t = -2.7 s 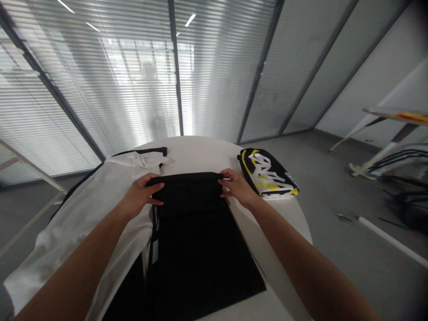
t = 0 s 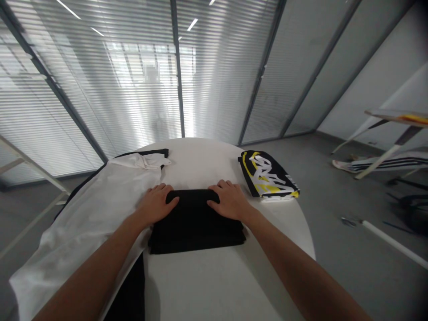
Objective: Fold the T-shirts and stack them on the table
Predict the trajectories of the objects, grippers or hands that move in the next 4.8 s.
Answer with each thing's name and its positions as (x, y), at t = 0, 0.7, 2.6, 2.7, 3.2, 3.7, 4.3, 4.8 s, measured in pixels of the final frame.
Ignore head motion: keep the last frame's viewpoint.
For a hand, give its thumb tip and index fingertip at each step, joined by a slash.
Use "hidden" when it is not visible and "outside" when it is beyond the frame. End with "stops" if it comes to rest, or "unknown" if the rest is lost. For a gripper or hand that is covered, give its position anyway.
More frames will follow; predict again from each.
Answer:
plain black T-shirt: (196, 222) (196, 224) (268, 167) (267, 166) (270, 165) (270, 169) stops
left hand: (178, 197)/(173, 194) (178, 193)/(176, 188) (161, 192)/(163, 185) (161, 192)/(163, 185) (160, 192)/(163, 185) (160, 192)/(163, 185) (160, 192)/(164, 185) (161, 193)/(167, 189)
right hand: (208, 201)/(209, 189) (216, 204)/(214, 200) (286, 173)/(296, 166) (282, 169)/(294, 157) (247, 179)/(252, 166) (203, 190)/(204, 177) (201, 193)/(202, 181) (202, 193)/(203, 181)

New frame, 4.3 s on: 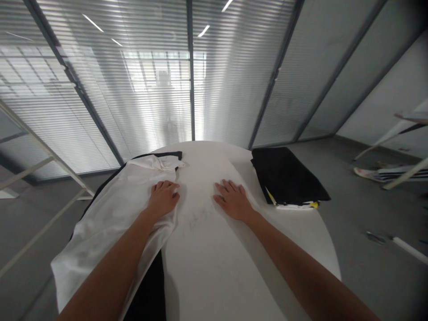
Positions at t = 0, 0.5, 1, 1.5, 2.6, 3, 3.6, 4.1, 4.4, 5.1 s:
white T-shirt: (117, 223) (117, 223) (123, 229) (128, 237) (143, 221) (147, 230) (160, 250) (186, 240) (195, 245) (191, 231)
left hand: (176, 193)/(179, 187) (178, 194)/(182, 191) (119, 188)/(111, 191) (147, 169)/(149, 168) (167, 248)/(163, 224) (196, 239)/(204, 229) (180, 200)/(183, 189) (159, 174)/(158, 178) (161, 178)/(161, 181) (150, 159)/(148, 162)
right hand: (215, 197)/(216, 185) (217, 196)/(217, 185) (217, 196)/(217, 185) (217, 196)/(217, 185) (219, 197)/(211, 192) (230, 185)/(229, 180) (229, 223)/(215, 194) (278, 206)/(257, 206) (288, 203)/(271, 206) (238, 170)/(234, 171)

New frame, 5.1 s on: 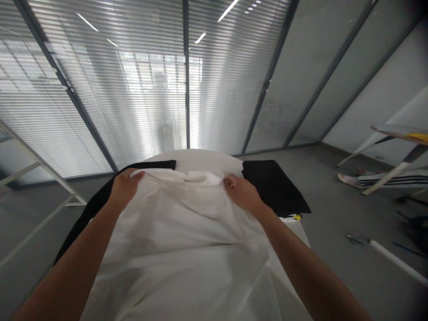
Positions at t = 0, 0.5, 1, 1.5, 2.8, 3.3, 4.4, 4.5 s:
white T-shirt: (182, 248) (182, 239) (184, 234) (185, 231) (183, 238) (188, 246) (186, 233) (186, 230)
left hand: (143, 174)/(141, 175) (156, 187)/(153, 174) (151, 177)/(147, 179) (119, 176)/(112, 175) (152, 289)/(156, 278) (159, 274)/(154, 284) (150, 175)/(149, 173) (149, 169)/(148, 170)
right hand: (228, 185)/(225, 186) (204, 197)/(208, 188) (219, 172)/(219, 173) (263, 172)/(266, 169) (241, 293)/(238, 276) (278, 310)/(274, 308) (191, 195)/(190, 185) (191, 194)/(191, 184)

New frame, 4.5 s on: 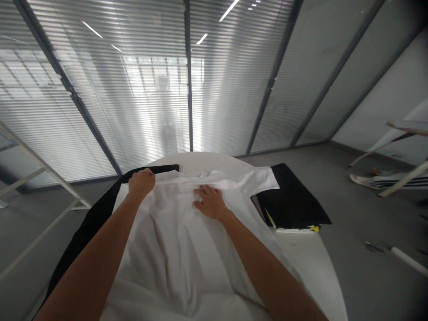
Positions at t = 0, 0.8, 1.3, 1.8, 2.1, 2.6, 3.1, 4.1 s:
white T-shirt: (191, 241) (191, 230) (189, 228) (189, 225) (189, 225) (189, 228) (190, 228) (184, 227)
left hand: (151, 175)/(150, 175) (157, 169)/(156, 170) (167, 173)/(166, 167) (162, 163)/(161, 160) (157, 165)/(155, 163) (158, 174)/(155, 163) (163, 179)/(165, 165) (136, 180)/(132, 178)
right hand: (195, 202)/(195, 191) (207, 178)/(205, 180) (207, 178)/(204, 170) (209, 162)/(206, 161) (203, 168)/(200, 160) (200, 176)/(197, 175) (199, 180)/(195, 178) (199, 180)/(194, 178)

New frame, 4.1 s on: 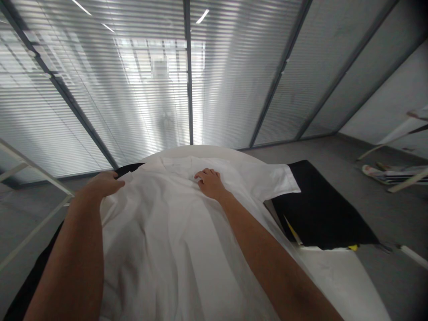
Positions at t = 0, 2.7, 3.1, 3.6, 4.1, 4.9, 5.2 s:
white T-shirt: (184, 239) (181, 244) (185, 250) (189, 246) (189, 246) (201, 261) (203, 269)
left hand: (125, 182)/(120, 178) (89, 181)/(88, 174) (134, 169)/(129, 161) (135, 182)/(133, 175) (168, 184)/(164, 175) (173, 195)/(177, 188) (195, 226)/(196, 208)
right hand: (201, 181)/(196, 178) (201, 181)/(196, 179) (200, 182)/(196, 179) (201, 181)/(196, 179) (199, 181)/(195, 176) (243, 185)/(241, 177) (279, 175)/(283, 168)

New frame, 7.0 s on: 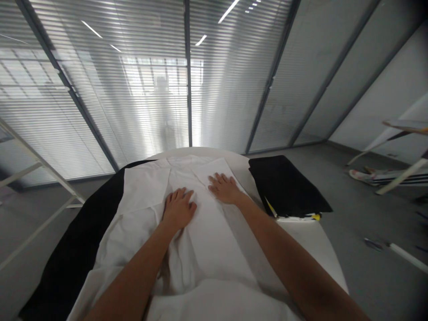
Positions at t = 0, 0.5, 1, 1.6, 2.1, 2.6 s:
right hand: (212, 185)/(211, 175) (210, 190)/(208, 178) (234, 179)/(233, 175) (228, 181)/(224, 171) stops

